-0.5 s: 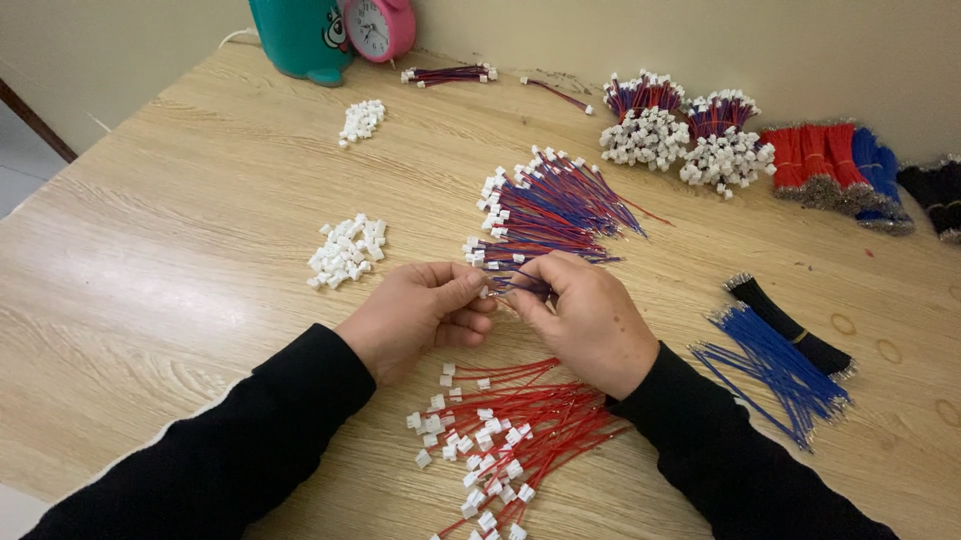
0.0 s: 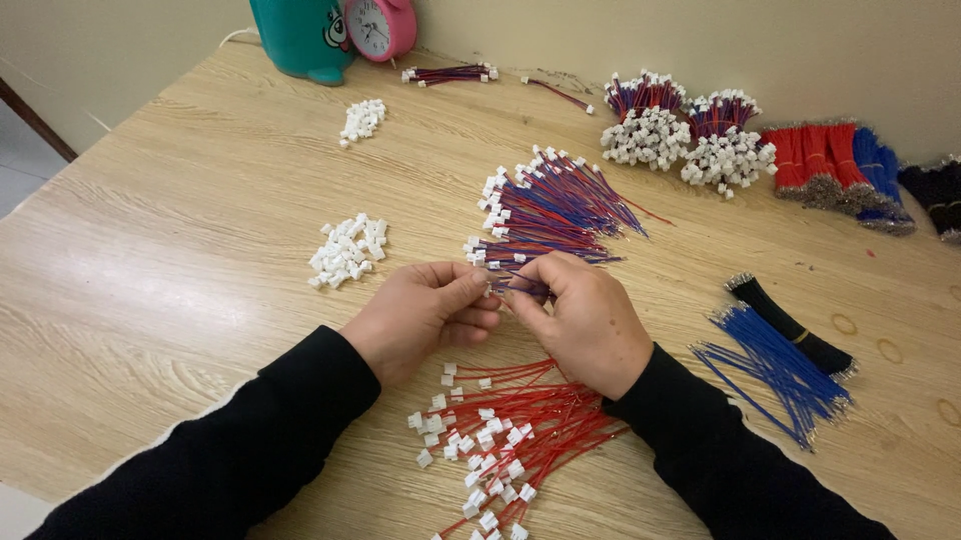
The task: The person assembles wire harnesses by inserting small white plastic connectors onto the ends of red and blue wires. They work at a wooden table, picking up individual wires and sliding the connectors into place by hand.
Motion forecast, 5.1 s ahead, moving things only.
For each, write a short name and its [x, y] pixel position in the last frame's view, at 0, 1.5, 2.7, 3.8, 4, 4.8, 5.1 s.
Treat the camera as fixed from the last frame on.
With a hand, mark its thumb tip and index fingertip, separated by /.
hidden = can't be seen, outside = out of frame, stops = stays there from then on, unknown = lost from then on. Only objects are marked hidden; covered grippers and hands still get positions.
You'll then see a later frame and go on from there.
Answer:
red wire with white connector: [499, 380] [499, 380] [498, 315] [502, 305] [502, 305] [508, 296] [501, 312]
small bunch of blue wires: [533, 288] [539, 260] [521, 299] [531, 294] [532, 293] [532, 291] [560, 249]
left hand: [486, 273]/[491, 289] [467, 275]/[468, 254] [480, 299]/[480, 293] [476, 295]/[479, 270] [475, 294]/[476, 270] [485, 293]/[484, 271] [450, 274]/[465, 246]
right hand: [513, 296]/[516, 289] [531, 260]/[519, 258] [509, 299]/[502, 300] [503, 299]/[506, 296] [506, 298]/[507, 296] [501, 294]/[501, 296] [544, 242]/[532, 249]

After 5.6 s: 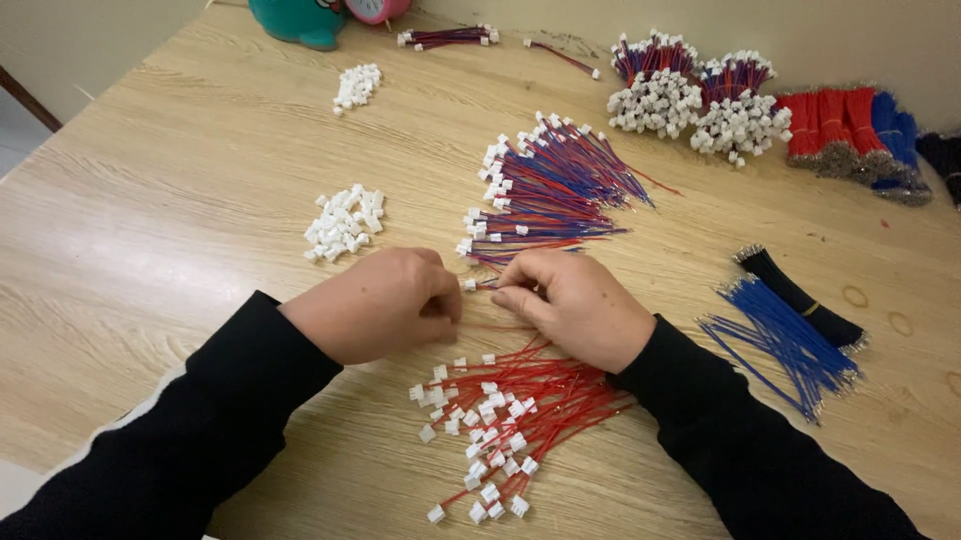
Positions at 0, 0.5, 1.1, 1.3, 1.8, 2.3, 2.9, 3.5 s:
red wire with white connector: [495, 327] [501, 289] [508, 290] [508, 288] [510, 288] [512, 287] [523, 289] hidden
small bunch of blue wires: [526, 288] [535, 272] [538, 271] [537, 274] [541, 276] [538, 276] [565, 258] hidden
left hand: [461, 330]/[446, 317] [471, 274]/[479, 263] [479, 273]/[486, 256] [483, 278]/[487, 255] [483, 277]/[488, 253] [491, 277]/[490, 257] [489, 261]/[497, 237] [530, 233]/[534, 231]
right hand: [499, 292]/[502, 294] [511, 278]/[507, 274] [521, 267]/[513, 268] [516, 277]/[513, 276] [516, 280]/[515, 280] [510, 280]/[511, 285] [551, 266]/[541, 255] [584, 356]/[572, 345]

